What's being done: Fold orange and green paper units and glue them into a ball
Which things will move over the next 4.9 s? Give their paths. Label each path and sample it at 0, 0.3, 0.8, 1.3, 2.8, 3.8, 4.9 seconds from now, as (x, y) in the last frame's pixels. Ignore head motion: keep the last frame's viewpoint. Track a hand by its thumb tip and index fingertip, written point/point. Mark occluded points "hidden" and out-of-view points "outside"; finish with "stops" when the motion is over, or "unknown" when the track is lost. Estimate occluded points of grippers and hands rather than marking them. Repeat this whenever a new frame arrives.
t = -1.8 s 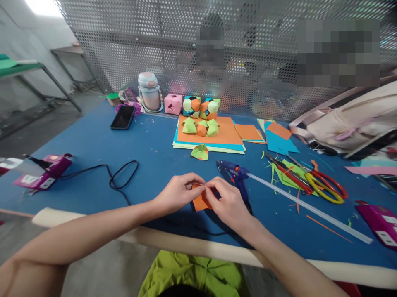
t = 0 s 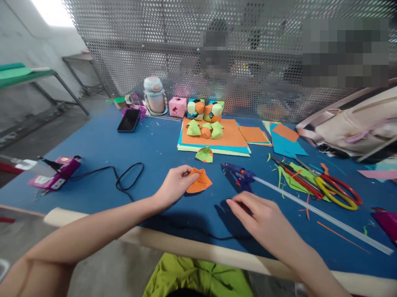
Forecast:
orange folded paper unit: (199, 181) (201, 184) (198, 182) (196, 184) (198, 184) (195, 191) (202, 196)
blue hot glue gun: (241, 176) (243, 178) (238, 185) (220, 194) (239, 174) stops
left hand: (200, 174)/(197, 179) (204, 177)/(199, 179) (199, 175)/(200, 179) (197, 177)/(198, 182) (200, 178)/(199, 182) (199, 183)/(198, 183) (202, 184)/(199, 184)
right hand: (231, 202)/(232, 210) (241, 192)/(247, 189) (229, 190)/(230, 189) (218, 200)/(219, 200) (235, 176)/(235, 178) (202, 186)/(199, 182) (210, 187)/(204, 189)

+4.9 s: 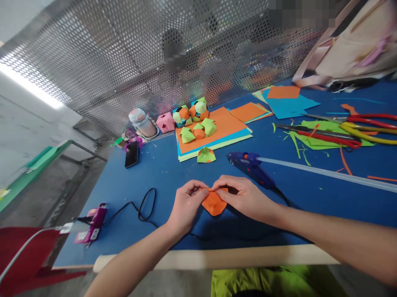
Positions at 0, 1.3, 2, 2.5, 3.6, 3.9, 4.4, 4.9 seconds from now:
orange folded paper unit: (214, 202) (211, 202) (207, 195) (213, 193) (215, 185) (212, 191) (222, 183) (214, 181)
orange and green folded paper unit: (206, 155) (206, 155) (206, 155) (206, 155) (192, 173) (204, 177) (208, 186) (210, 196)
left hand: (209, 190)/(208, 190) (204, 195)/(204, 196) (201, 194)/(195, 195) (210, 191)/(205, 189) (190, 173)/(189, 166) (192, 183)/(192, 174) (200, 181)/(203, 174) (209, 195)/(210, 187)
right hand: (218, 190)/(213, 194) (214, 193)/(213, 197) (213, 189)/(209, 193) (218, 187)/(217, 192) (218, 178)/(224, 178) (214, 184)/(218, 181) (220, 186)/(217, 183) (222, 188)/(212, 188)

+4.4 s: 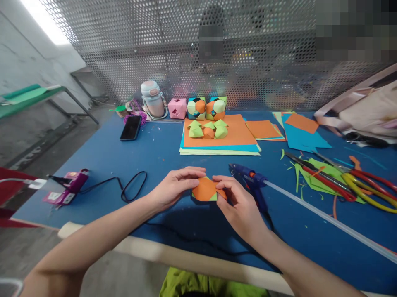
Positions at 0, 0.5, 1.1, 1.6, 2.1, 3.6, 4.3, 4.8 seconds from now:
orange folded paper unit: (221, 192) (212, 186) (210, 185) (209, 193) (209, 194) (207, 189) (208, 189) (148, 125)
orange and green folded paper unit: (205, 190) (202, 199) (192, 175) (192, 177) (192, 178) (194, 186) (194, 187) (127, 144)
blue hot glue gun: (249, 179) (249, 179) (249, 179) (249, 179) (249, 179) (249, 179) (248, 181) (189, 151)
left hand: (201, 183)/(205, 177) (204, 199)/(205, 190) (193, 171)/(194, 166) (192, 177)/(196, 167) (191, 179)/(195, 166) (192, 189)/(199, 176) (194, 195)/(200, 180) (137, 152)/(135, 130)
right hand: (218, 194)/(216, 190) (218, 196)/(209, 193) (216, 195)/(209, 195) (218, 191)/(215, 191) (215, 191)/(213, 188) (208, 200)/(209, 179) (248, 194)/(250, 191) (187, 165)/(192, 164)

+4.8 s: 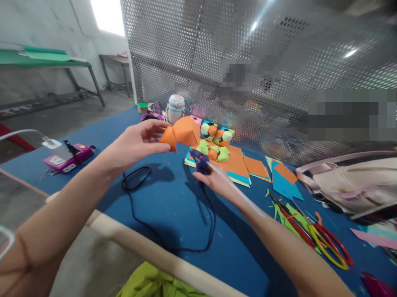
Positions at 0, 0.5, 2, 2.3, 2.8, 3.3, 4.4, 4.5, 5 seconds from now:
orange folded paper unit: (187, 131) (180, 180) (218, 171) (222, 174) (222, 171) (219, 170) (237, 184) (234, 185) (228, 192)
orange and green folded paper unit: (169, 139) (160, 184) (207, 170) (213, 171) (213, 171) (211, 172) (243, 180) (241, 181) (229, 177)
blue hot glue gun: (201, 162) hidden (170, 149) stops
joined green paper pair: (203, 147) (203, 147) (203, 147) (203, 147) (206, 146) hidden (208, 168) (211, 172) (208, 180)
left hand: (173, 148)/(172, 130) (163, 193)/(164, 171) (212, 175)/(208, 165) (215, 177)/(213, 165) (209, 153)/(210, 143) unknown

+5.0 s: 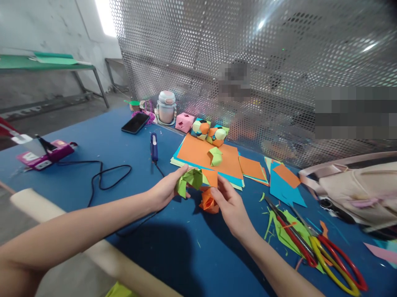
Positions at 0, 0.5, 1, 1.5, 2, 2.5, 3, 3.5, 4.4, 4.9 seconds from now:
orange folded paper unit: (207, 196) (204, 201) (204, 203) (204, 204) hidden hidden hidden (207, 197) (207, 197) (210, 195)
orange and green folded paper unit: (210, 178) (204, 184) (194, 197) (208, 187) (194, 198) (190, 198) (202, 187) (210, 181) (208, 181) (213, 179)
joined green paper pair: (190, 181) (184, 188) (179, 188) (179, 182) (181, 178) (182, 181) (186, 183) (191, 179) (190, 182) (195, 180)
left hand: (189, 166)/(198, 170) (193, 170)/(199, 172) (193, 170)/(196, 171) (190, 168)/(191, 167) (189, 168)/(191, 166) (193, 171)/(195, 169) (186, 172)/(196, 162) (197, 197)/(202, 163) (196, 197)/(202, 166) (199, 192)/(202, 166)
right hand: (211, 187)/(208, 172) (206, 194)/(206, 177) (198, 210)/(198, 184) (207, 200)/(211, 176) (198, 211)/(200, 188) (199, 209)/(196, 191) (202, 199)/(205, 177) (210, 192)/(212, 172) (211, 190)/(210, 173) (216, 188)/(212, 173)

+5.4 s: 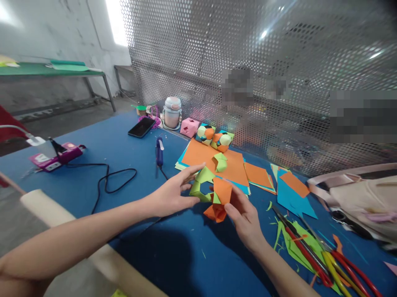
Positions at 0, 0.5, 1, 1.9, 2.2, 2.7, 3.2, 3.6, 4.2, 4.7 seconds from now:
orange folded paper unit: (219, 210) hidden hidden hidden (220, 206) (217, 202) (203, 192) stops
orange and green folded paper unit: (222, 191) (215, 196) (214, 196) (224, 191) (221, 189) (214, 186) (204, 175) (202, 180) (207, 182) (209, 180)
joined green paper pair: (201, 184) (202, 184) (202, 185) (207, 192) (204, 190) (198, 189) (190, 179) (190, 180) (193, 183) (193, 183)
left hand: (200, 200)/(207, 165) (196, 205)/(206, 167) (199, 192)/(205, 170) (202, 213)/(208, 171) (205, 210)/(203, 167) (201, 196)/(199, 171) (192, 187)/(193, 162) (189, 191)/(196, 166) (197, 179)/(197, 168) (200, 184)/(197, 167)
right hand: (224, 203)/(221, 182) (218, 210)/(222, 185) (217, 210)/(220, 187) (228, 201)/(225, 181) (224, 198)/(221, 181) (218, 193)/(214, 181) (206, 186)/(203, 172) (205, 190)/(203, 172) (203, 193)/(204, 173) (205, 193)/(206, 173)

